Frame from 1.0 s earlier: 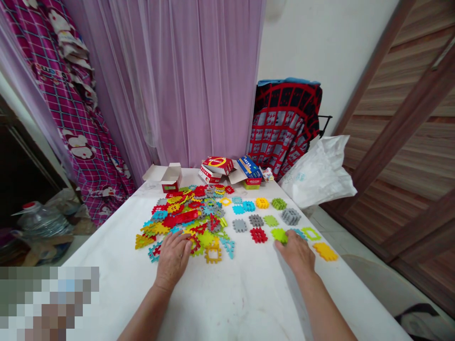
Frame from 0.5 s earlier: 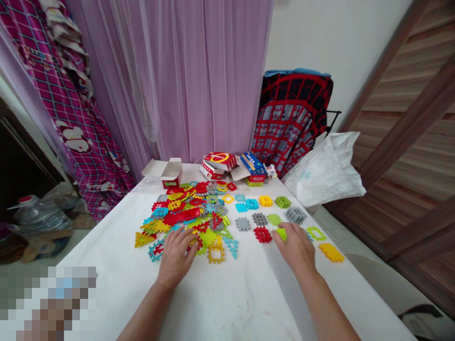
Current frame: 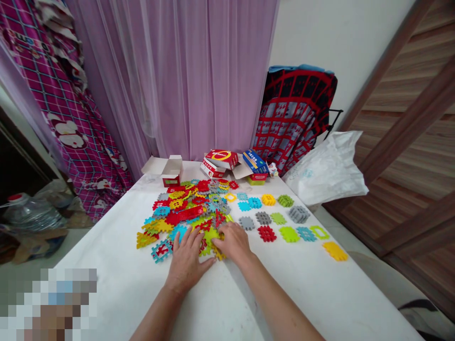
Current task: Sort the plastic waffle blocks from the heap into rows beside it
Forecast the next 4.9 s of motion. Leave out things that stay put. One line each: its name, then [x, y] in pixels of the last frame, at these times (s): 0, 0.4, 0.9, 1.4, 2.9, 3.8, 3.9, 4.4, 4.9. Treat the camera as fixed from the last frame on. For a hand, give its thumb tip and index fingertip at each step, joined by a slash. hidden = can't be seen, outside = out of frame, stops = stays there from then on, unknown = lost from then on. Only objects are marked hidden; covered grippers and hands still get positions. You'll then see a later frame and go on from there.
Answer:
solid lime green square waffle block: [211, 236] [211, 235] [216, 229] [221, 238] [289, 231] stops
left hand: [211, 256]/[205, 235] [208, 252]/[207, 237] [204, 244]/[204, 235] [198, 241]/[201, 237] stops
right hand: [215, 238]/[219, 235] [213, 240]/[215, 232] [224, 231]/[217, 228] [228, 248]/[225, 237] [290, 235]/[298, 232] stops

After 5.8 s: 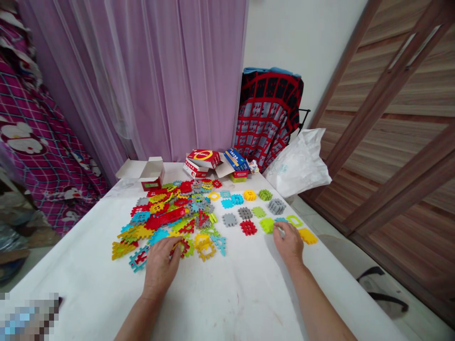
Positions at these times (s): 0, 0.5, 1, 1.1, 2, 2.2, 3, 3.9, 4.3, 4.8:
right hand: [277, 227]/[273, 226] [235, 223]/[230, 223] [215, 226]/[214, 228] [214, 219]/[213, 222] [200, 198]/[201, 198] [200, 202]/[198, 201] [217, 222]/[208, 217] [208, 222]/[212, 213] [211, 222]/[214, 217] [211, 224]/[213, 219]

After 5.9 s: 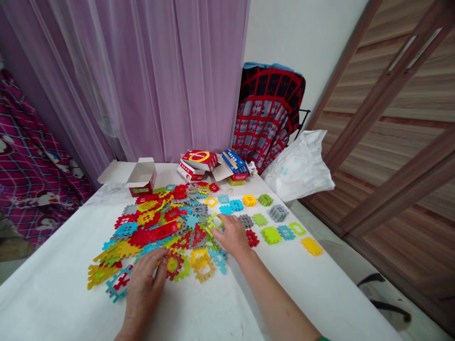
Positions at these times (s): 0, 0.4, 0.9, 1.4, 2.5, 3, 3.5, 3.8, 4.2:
lime green hollow frame waffle block: [217, 223] [260, 217] [299, 225] stops
right hand: [215, 227]/[217, 216] [255, 217]/[258, 209] [297, 228]/[302, 222] [295, 230]/[300, 223] stops

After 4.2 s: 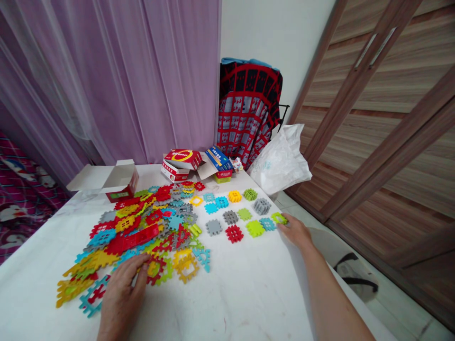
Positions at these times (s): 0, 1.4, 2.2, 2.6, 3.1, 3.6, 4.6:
lime green slotted waffle block: [166, 272] [166, 272] [166, 272] [166, 272] [166, 272] [161, 276] [195, 247]
left hand: [147, 267]/[150, 257] [145, 266]/[150, 259] [145, 267]/[151, 259] [141, 267]/[150, 259] [156, 266]/[158, 253] [146, 264]/[151, 253] [147, 265]/[152, 254]
right hand: [279, 223]/[281, 215] [279, 223]/[280, 216] [279, 223]/[281, 217] [282, 215]/[281, 210] [180, 267]/[174, 258] [165, 288]/[166, 279] [196, 253]/[201, 244]

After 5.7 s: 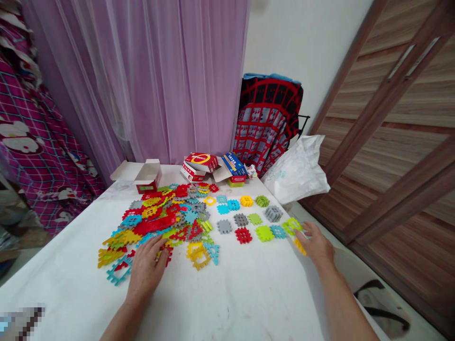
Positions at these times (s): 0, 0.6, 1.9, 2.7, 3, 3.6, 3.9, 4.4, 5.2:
left hand: [166, 248]/[167, 241] [165, 249]/[167, 241] [166, 248]/[166, 240] [169, 249]/[171, 240] [173, 250]/[175, 241] [162, 251]/[173, 243] [164, 252]/[170, 243] [164, 254]/[169, 246] [172, 256]/[181, 248]
right hand: [296, 229]/[303, 224] [293, 231]/[300, 223] [295, 230]/[300, 225] [255, 239]/[248, 235] [247, 246]/[240, 242] [222, 243]/[214, 241] [216, 240]/[208, 239] stops

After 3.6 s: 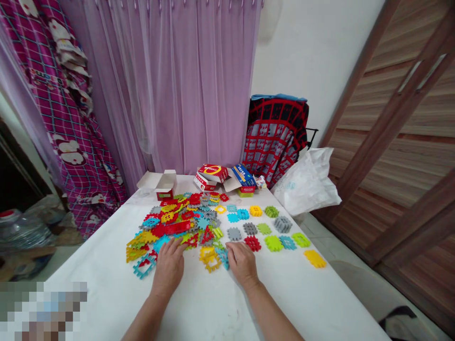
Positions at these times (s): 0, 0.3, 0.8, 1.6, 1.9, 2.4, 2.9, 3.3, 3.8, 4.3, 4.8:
solid lime green square waffle block: hidden hidden hidden hidden hidden hidden hidden [201, 239] [219, 242] [246, 234] [276, 240]
left hand: [178, 253]/[187, 246] [180, 253]/[185, 246] [180, 255]/[184, 249] [187, 258]/[194, 251] [184, 257]/[191, 247] [182, 247]/[180, 238] [183, 235]/[180, 239] [202, 235]/[198, 238] [219, 241]/[215, 242] [203, 241]/[202, 238] [173, 254]/[172, 244]
right hand: [232, 248]/[225, 246] [226, 245]/[219, 244] [228, 248]/[220, 247] [226, 246]/[221, 245] [224, 241]/[218, 240] [220, 241]/[213, 239] [220, 241]/[213, 239] [218, 245]/[217, 234] [222, 252]/[224, 237] [243, 241]/[252, 232] [277, 244]/[287, 233]

